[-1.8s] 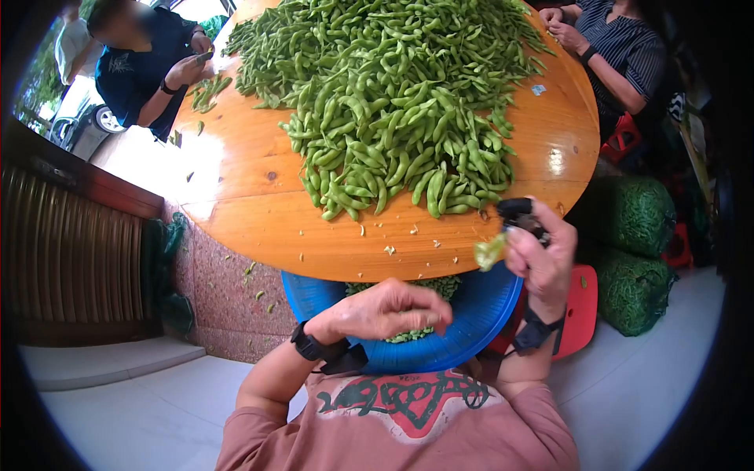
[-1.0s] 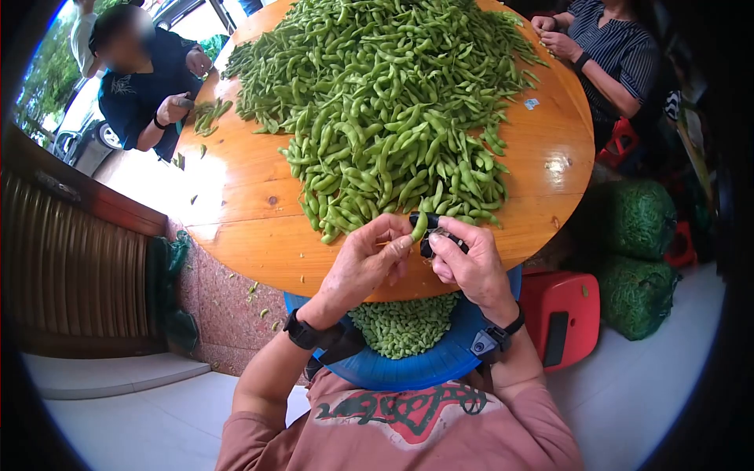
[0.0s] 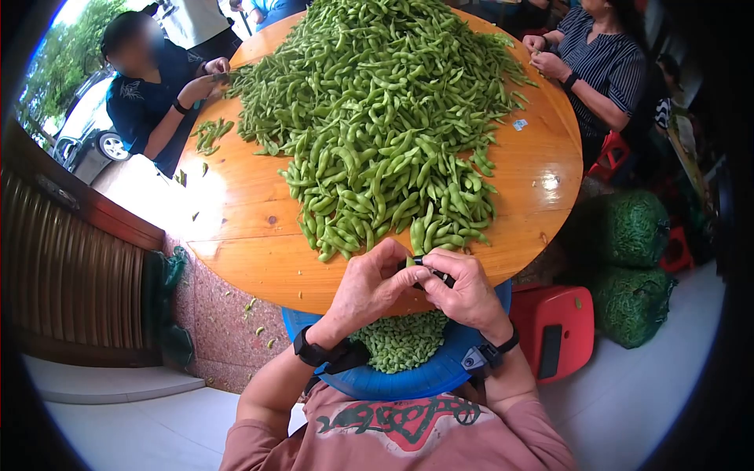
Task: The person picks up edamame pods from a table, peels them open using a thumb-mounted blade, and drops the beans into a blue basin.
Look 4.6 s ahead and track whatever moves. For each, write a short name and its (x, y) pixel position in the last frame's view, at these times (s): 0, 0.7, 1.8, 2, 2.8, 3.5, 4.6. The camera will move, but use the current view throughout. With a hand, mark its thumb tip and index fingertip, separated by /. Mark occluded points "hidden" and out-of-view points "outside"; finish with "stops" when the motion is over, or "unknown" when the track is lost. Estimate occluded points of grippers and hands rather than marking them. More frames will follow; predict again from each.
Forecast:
black pod-shelling blade tool: (424, 264) (415, 256) (512, 308) (532, 278) (421, 257) (422, 273) (416, 265)
green edamame pod: (411, 263) (402, 255) (494, 324) hidden hidden hidden hidden
green edamame pod: (417, 235) (417, 235) (417, 235) (422, 237) (417, 254) (425, 275) (402, 267)
left hand: (416, 268)/(412, 258) (401, 257)/(415, 248) (419, 334)/(433, 316) (434, 256)/(424, 242) (401, 266)/(404, 265) (419, 286)/(420, 272) (420, 284)/(421, 267)
right hand: (421, 279)/(415, 270) (410, 273)/(411, 260) (518, 321)/(516, 317) (537, 289)/(529, 279) (427, 267)/(417, 264) (432, 283)/(418, 279) (412, 287)/(415, 270)

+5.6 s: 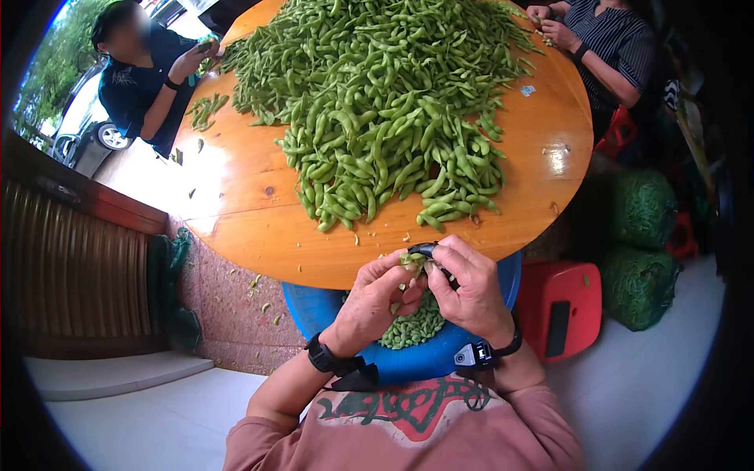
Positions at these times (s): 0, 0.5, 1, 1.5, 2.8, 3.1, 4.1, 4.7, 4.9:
black pod-shelling blade tool: (425, 251) (552, 269) (455, 231) (442, 249) (570, 248) (556, 263) (603, 249) (456, 218) (435, 230)
green edamame pod: (431, 220) (431, 220) (449, 229) (439, 260) hidden hidden hidden hidden hidden
green edamame pod: hidden hidden hidden (429, 212) (429, 212) (429, 212) (429, 212) (434, 221) (428, 237)
left hand: (411, 268)/(423, 267) (425, 263)/(437, 245) (437, 231)/(435, 242) (425, 252)/(424, 266) (416, 262)/(432, 252) (419, 242)/(437, 233) (514, 303)/(524, 282) (431, 231)/(428, 232) (425, 245)/(421, 251)
right hand: (431, 267)/(427, 254) (550, 286)/(546, 280) (456, 253)/(447, 237) (452, 267)/(440, 263) (566, 257)/(569, 253) (554, 271)/(556, 267) (598, 261)/(598, 251) (461, 237)/(452, 225) (444, 248)/(431, 235)

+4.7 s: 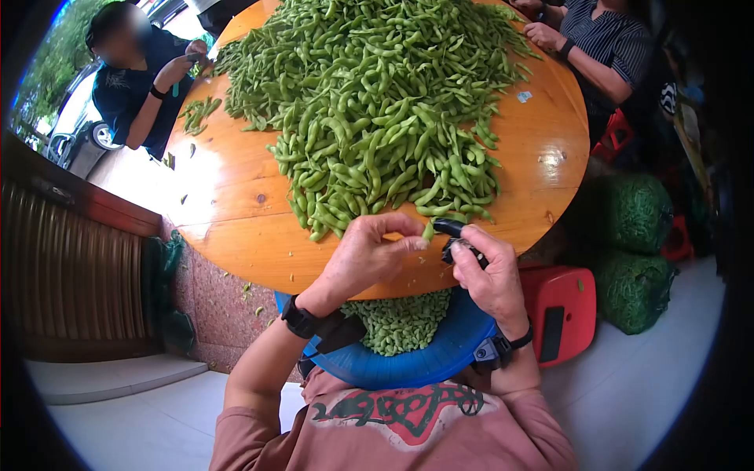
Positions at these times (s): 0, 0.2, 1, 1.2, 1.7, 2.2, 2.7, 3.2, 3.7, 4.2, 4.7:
black pod-shelling blade tool: (450, 230) (428, 242) (420, 272) (415, 280) (424, 276) (422, 287) (437, 279) (544, 258) (436, 258) (433, 263) (424, 285)
green edamame pod: (428, 232) (421, 248) (415, 284) (403, 285) (427, 270) (431, 286) (424, 282) hidden hidden hidden hidden
green edamame pod: (444, 228) (444, 228) (444, 228) (444, 228) (444, 228) (444, 228) (444, 228) (435, 246) (424, 266) (427, 273) (420, 299)
left hand: (424, 243)/(421, 243) (418, 257)/(414, 262) (415, 284)/(408, 294) (408, 288)/(416, 283) (410, 290)/(414, 295) (413, 299)/(416, 308) (412, 298)/(413, 282) (445, 237)/(447, 222) (429, 277)/(417, 267) unknown
right hand: (455, 249)/(446, 236) (437, 260)/(424, 247) (426, 289)/(426, 279) (417, 297)/(417, 287) (437, 292)/(417, 279) (436, 296)/(423, 299) (440, 290)/(439, 283) (548, 269)/(546, 260) (444, 276)/(432, 264) (442, 283)/(426, 268) (436, 298)/(422, 293)

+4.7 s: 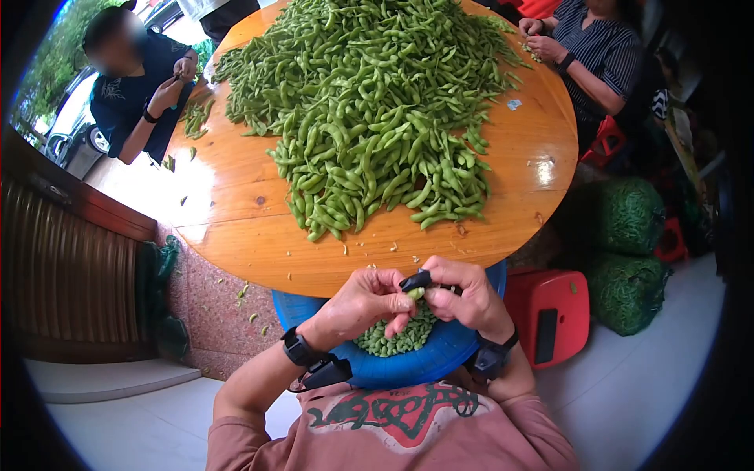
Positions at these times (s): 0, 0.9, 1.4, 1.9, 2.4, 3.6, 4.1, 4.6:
black pod-shelling blade tool: (418, 280) (514, 242) (481, 244) (431, 247) (421, 268) (415, 269) (413, 274) (416, 281)
green edamame pod: (415, 293) (498, 271) hidden hidden hidden hidden hidden hidden
green edamame pod: hidden hidden (445, 228) (429, 249) (418, 268) (403, 273) (398, 273) (402, 283)
left hand: (414, 303)/(408, 300) (433, 259)/(437, 236) (432, 229)/(434, 218) (415, 261)/(409, 255) (428, 276)/(416, 265) (397, 275)/(408, 266) (402, 279)/(412, 270) (398, 286)/(408, 301)
right hand: (429, 293)/(416, 288) (504, 263)/(506, 249) (483, 257)/(476, 244) (435, 258)/(424, 254) (429, 281)/(422, 275) (417, 284)/(417, 277) (416, 289)/(415, 279) (416, 296)/(418, 287)

